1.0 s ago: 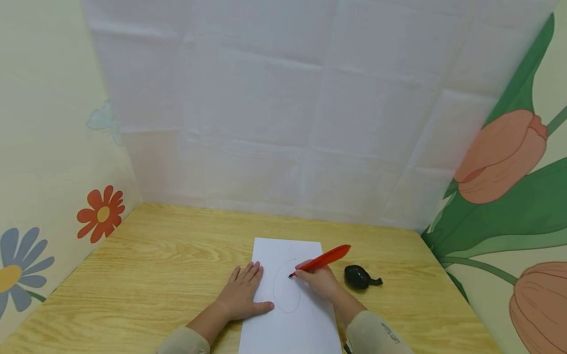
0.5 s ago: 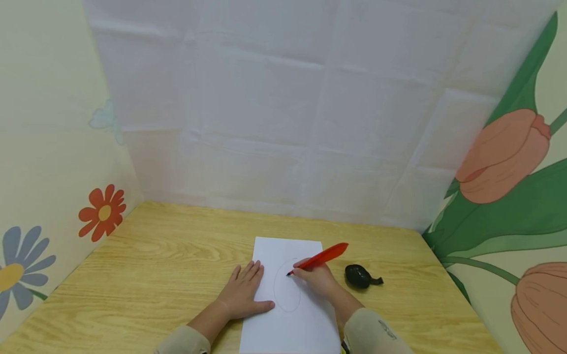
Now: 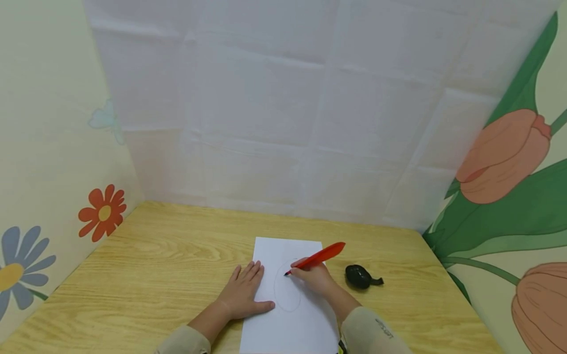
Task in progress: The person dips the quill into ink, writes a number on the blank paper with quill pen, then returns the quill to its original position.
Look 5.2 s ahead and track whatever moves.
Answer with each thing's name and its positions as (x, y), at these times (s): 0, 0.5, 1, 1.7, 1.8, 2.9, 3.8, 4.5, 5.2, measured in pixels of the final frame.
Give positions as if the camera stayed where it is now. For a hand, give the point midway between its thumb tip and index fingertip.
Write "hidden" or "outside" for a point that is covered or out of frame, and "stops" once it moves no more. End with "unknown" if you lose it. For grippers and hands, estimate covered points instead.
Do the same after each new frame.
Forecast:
red feather quill pen: (318, 258) (316, 257) (314, 257) (312, 258) (312, 258) (320, 256) (343, 262) (363, 268) (376, 275)
right hand: (281, 269) (280, 268) (277, 269) (276, 269) (275, 269) (280, 263) (302, 258) (321, 259) (332, 262)

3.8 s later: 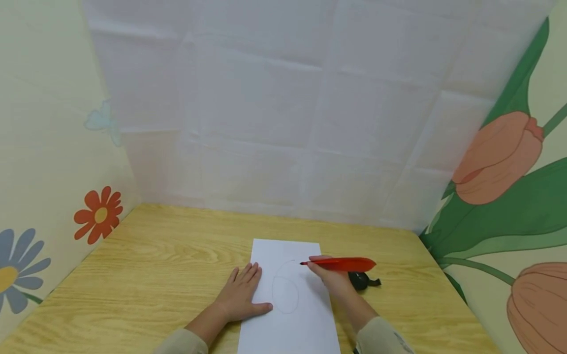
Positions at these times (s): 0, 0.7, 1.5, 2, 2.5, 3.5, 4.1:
red feather quill pen: (341, 264) (361, 269) (374, 275) (371, 282) (362, 291) (374, 305) (386, 313)
right hand: (300, 259) (319, 260) (329, 263) (333, 264) (339, 263) (355, 268) (365, 279)

